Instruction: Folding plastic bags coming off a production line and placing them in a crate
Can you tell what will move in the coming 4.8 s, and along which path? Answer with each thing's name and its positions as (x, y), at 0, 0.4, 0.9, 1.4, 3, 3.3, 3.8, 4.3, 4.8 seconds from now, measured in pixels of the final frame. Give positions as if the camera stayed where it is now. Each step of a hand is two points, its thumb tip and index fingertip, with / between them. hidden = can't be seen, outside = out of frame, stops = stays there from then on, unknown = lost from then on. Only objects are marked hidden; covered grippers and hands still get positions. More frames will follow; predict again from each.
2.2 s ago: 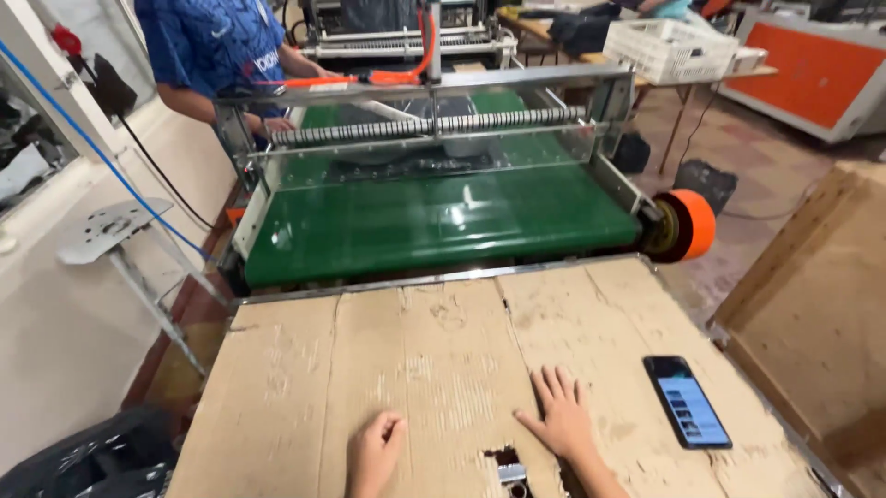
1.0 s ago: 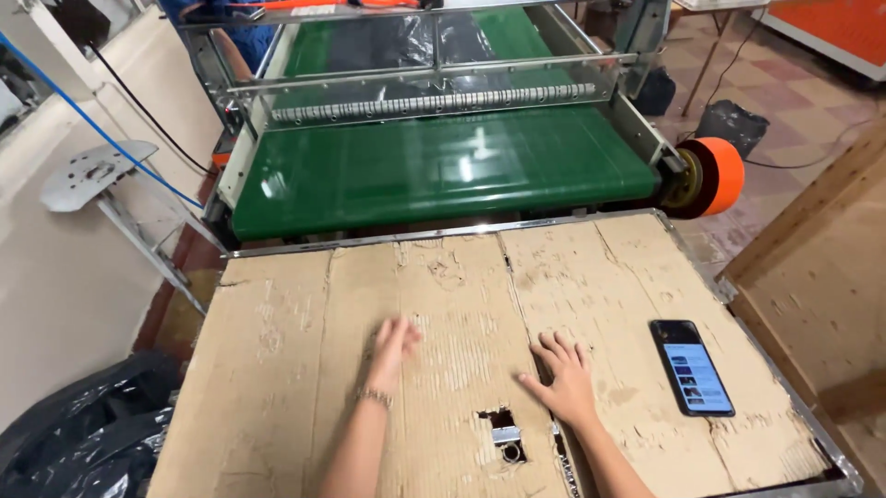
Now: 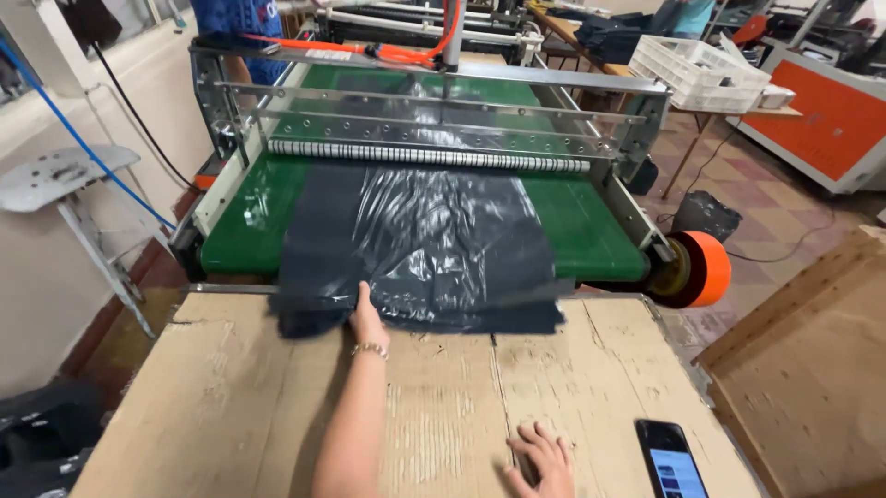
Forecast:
stack of black plastic bags: (419, 228) hidden hidden (384, 471) (425, 456) (387, 484) (373, 397) (354, 422) (368, 407)
left hand: (364, 282)/(367, 288) (322, 440)/(315, 404) (221, 328)/(230, 308) (239, 422)/(220, 409) unknown
right hand: (505, 468)/(508, 441) (586, 453)/(610, 421) outside (589, 420)/(603, 408) outside (541, 447)/(567, 407) (477, 426)/(480, 435) (473, 409)/(477, 404) (526, 346)/(529, 341)

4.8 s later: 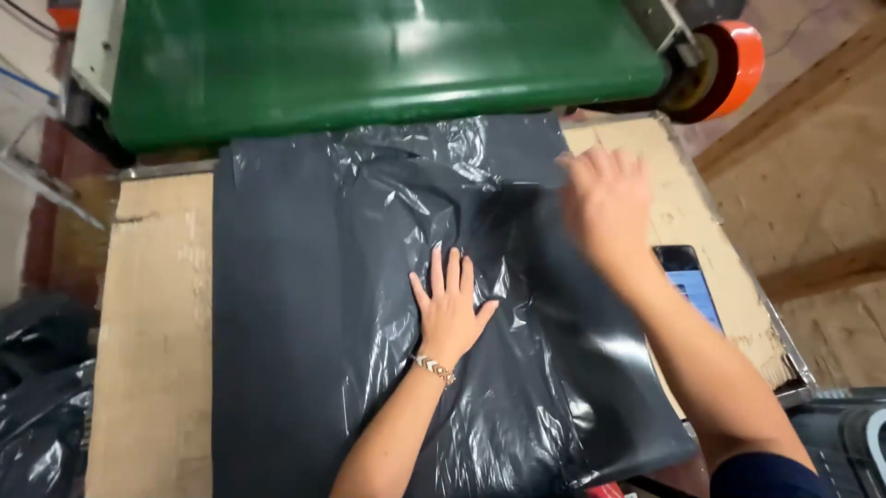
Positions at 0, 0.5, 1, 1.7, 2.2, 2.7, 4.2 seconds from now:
stack of black plastic bags: (415, 311) (413, 294) (425, 298) (419, 270) (400, 261) (444, 325) (443, 342)
left hand: (493, 306)/(468, 260) (495, 304)/(467, 259) (489, 304)/(470, 267) (492, 304)/(466, 260) (487, 300)/(464, 260) (215, 242)/(294, 245) (337, 452)/(293, 412)
right hand: (554, 197)/(556, 191) (534, 178)/(538, 184) (507, 233)/(510, 213) (514, 191)/(531, 166) (532, 160)/(543, 154) (602, 243)/(599, 230) (595, 378)/(595, 340)

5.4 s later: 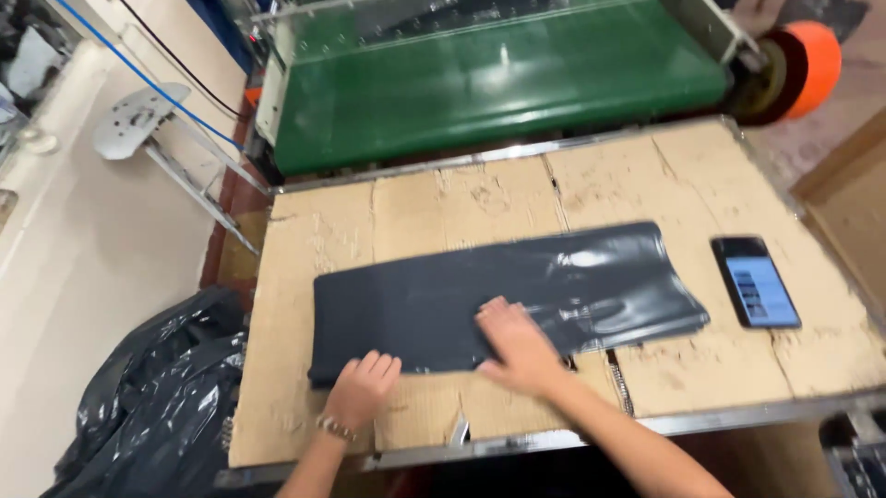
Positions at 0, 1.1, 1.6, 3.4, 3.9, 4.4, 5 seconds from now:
stack of black plastic bags: (498, 304) (561, 321) (565, 319) outside outside hidden hidden
left hand: (395, 373)/(394, 369) (487, 295)/(468, 310) (506, 272)/(502, 264) unknown
right hand: (476, 364)/(483, 312) (569, 405)/(568, 395) (593, 401)/(586, 384) outside outside unknown

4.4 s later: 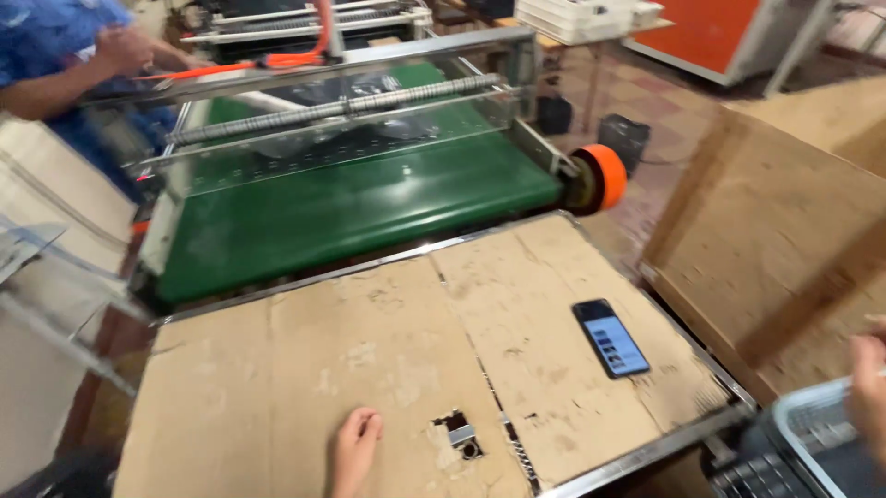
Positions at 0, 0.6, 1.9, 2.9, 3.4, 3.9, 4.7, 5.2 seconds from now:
stack of black plastic bags: (346, 118) (346, 118) (346, 118) (346, 118) (346, 118) (346, 215) (377, 383) (382, 394)
left hand: (378, 418)/(380, 417) (369, 415)/(370, 420) (369, 416)/(369, 421) (362, 407)/(367, 413) (332, 313)/(341, 322) (298, 281)/(316, 275) outside outside

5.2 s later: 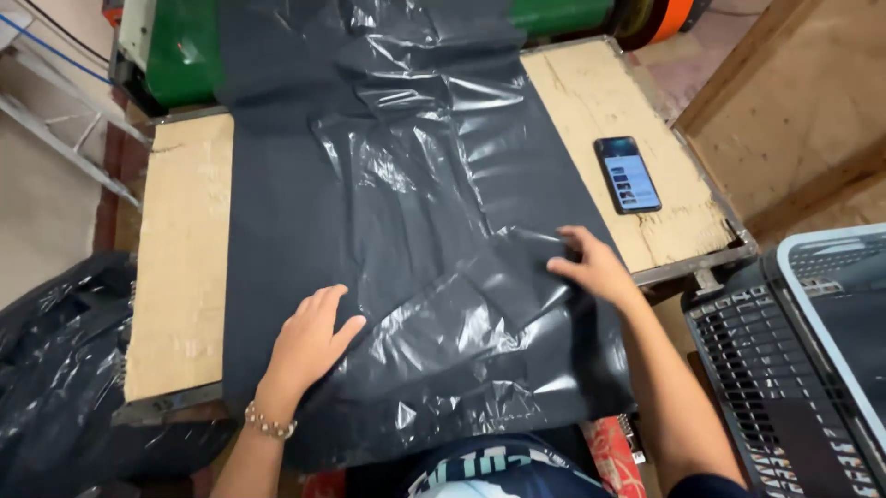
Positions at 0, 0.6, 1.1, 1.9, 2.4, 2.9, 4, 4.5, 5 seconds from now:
stack of black plastic bags: (408, 221) (428, 190) (429, 199) (415, 197) (418, 217) (385, 212) (375, 128) (403, 191) (394, 173)
left hand: (360, 319)/(346, 292) (327, 404)/(326, 401) (237, 402)/(248, 406) (236, 413)/(271, 396) (264, 442)/(285, 436) (136, 254)/(132, 243) (236, 280)/(234, 303) unknown
right hand: (556, 262)/(562, 229) (618, 313)/(623, 319) (622, 307)/(630, 312) (652, 309)/(661, 321) (648, 347)/(645, 346) (727, 112)/(709, 68) (568, 209)/(579, 189) (602, 279)/(615, 255) (620, 290)/(634, 267)

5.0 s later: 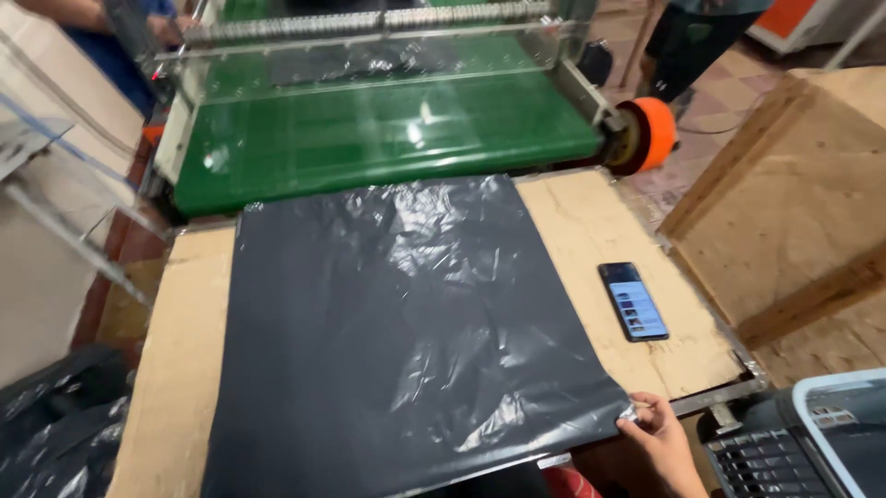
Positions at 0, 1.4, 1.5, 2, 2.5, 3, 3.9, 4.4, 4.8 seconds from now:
stack of black plastic bags: (401, 332) (381, 293) (383, 289) (414, 341) (426, 354) (428, 363) (406, 347) (414, 350) (419, 353)
left hand: (212, 481)/(191, 450) (418, 307)/(412, 278) (412, 291)/(411, 277) (231, 260)/(275, 268) (236, 293)/(226, 283) (301, 285)/(294, 265) (251, 452)/(243, 446) (407, 386)/(391, 351) (418, 334)/(402, 305)
right hand: (621, 419)/(633, 393) (493, 209)/(510, 207) (492, 202)/(507, 197) (540, 251)/(535, 252) (569, 243)/(547, 255) (493, 252)/(490, 232) (572, 364)/(572, 359) (409, 386)/(415, 337) (396, 336)/(406, 300)

